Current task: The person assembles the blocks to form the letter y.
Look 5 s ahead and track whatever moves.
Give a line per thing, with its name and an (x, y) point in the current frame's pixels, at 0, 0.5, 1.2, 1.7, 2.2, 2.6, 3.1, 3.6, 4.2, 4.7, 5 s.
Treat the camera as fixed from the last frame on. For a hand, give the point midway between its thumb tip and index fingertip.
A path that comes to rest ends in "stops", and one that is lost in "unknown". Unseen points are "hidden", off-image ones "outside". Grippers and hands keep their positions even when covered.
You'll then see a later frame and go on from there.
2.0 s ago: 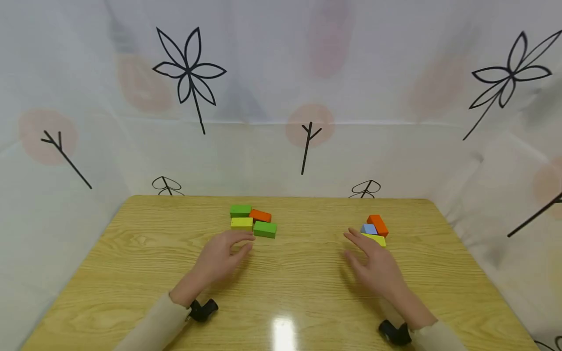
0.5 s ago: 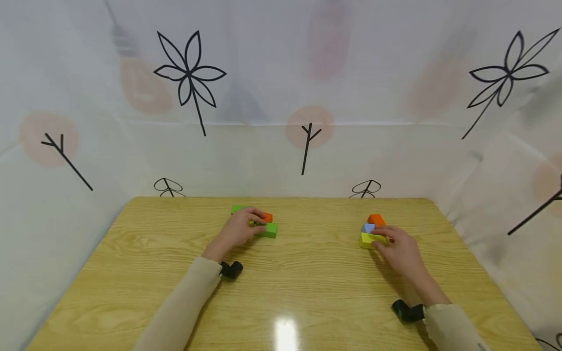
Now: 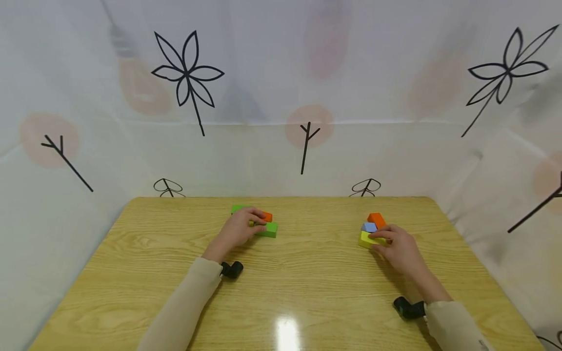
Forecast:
yellow rectangular block: (371, 240) (369, 242) (351, 236) (334, 230) (323, 228) (320, 226) stops
right hand: (379, 244) (377, 245) (360, 239) (344, 232) (334, 228) (330, 227) (330, 222) stops

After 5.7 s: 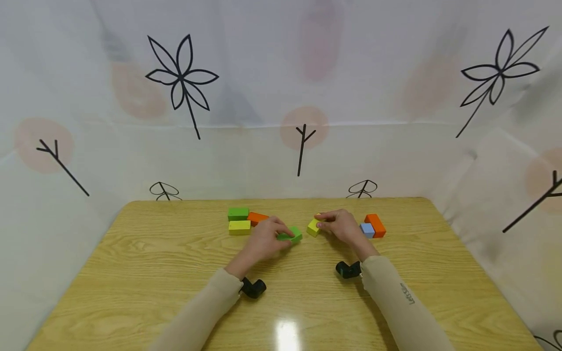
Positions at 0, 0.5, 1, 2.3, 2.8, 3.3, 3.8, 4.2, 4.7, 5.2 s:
green rectangular block: (291, 235) (299, 237) (305, 237) (308, 242) stops
left hand: (300, 241) (312, 243) (318, 243) stops
right hand: (324, 221) (324, 221) (324, 221) (324, 221) (342, 212) (364, 218) (372, 226) (370, 231) (370, 232) (365, 233)

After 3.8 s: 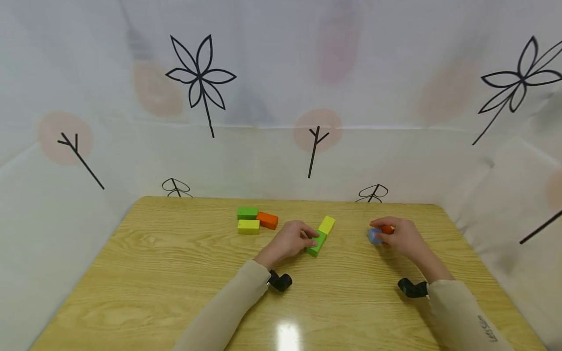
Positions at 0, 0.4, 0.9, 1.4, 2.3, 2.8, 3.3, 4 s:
light blue cube: (375, 236) (375, 236) (373, 237) (368, 238) (334, 260) (322, 265) stops
right hand: (382, 231) (380, 236) (380, 237) (375, 238) (341, 261) (328, 267) stops

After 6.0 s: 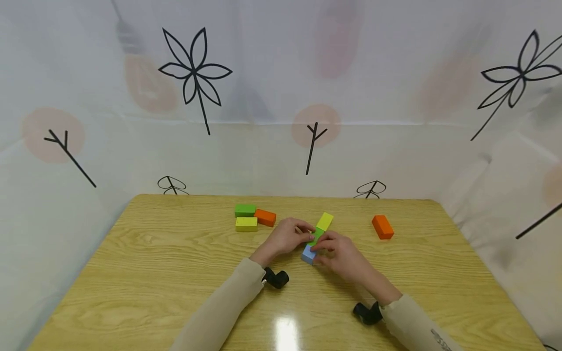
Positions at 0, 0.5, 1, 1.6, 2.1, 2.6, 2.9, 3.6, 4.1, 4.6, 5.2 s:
orange rectangular block: (265, 217) (265, 217) (265, 217) (266, 218) (267, 218) (269, 218) (273, 221) (282, 238) (290, 245) (295, 245) (297, 245)
left hand: (323, 235) (300, 222) (277, 217) (276, 222) (275, 220) (277, 220) (281, 222) (289, 241) (298, 249) (304, 249) (306, 250)
right hand: (321, 258) (334, 237) (336, 222) stops

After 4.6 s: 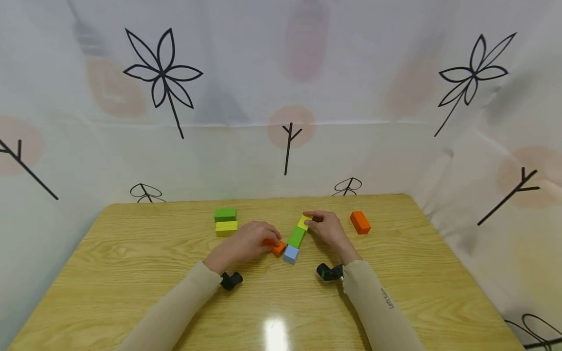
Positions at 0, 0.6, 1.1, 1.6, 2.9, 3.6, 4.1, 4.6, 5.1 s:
yellow rectangular block: (227, 228) (227, 228) (227, 228) (227, 228) (227, 229) (234, 227) (244, 230) (253, 229) (259, 230)
left hand: (284, 249) (286, 250) (279, 246) (253, 236) (234, 233) (239, 231) (249, 233) (258, 232) (264, 232)

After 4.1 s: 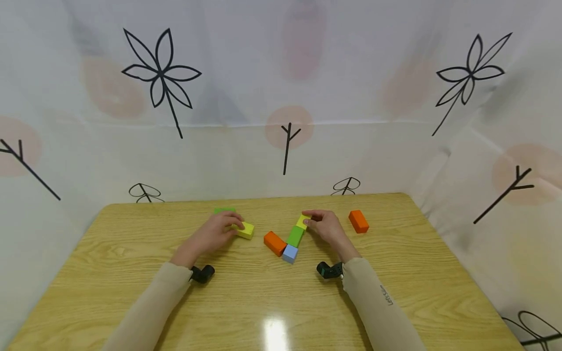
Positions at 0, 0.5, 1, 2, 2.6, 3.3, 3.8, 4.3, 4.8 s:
yellow rectangular block: (243, 229) (252, 229) (258, 229) (262, 230) stops
left hand: (248, 232) (257, 231) (263, 231) stops
right hand: (312, 218) (311, 217) (312, 218) (312, 218) (312, 216) (342, 210) (365, 214) (365, 221) (366, 223)

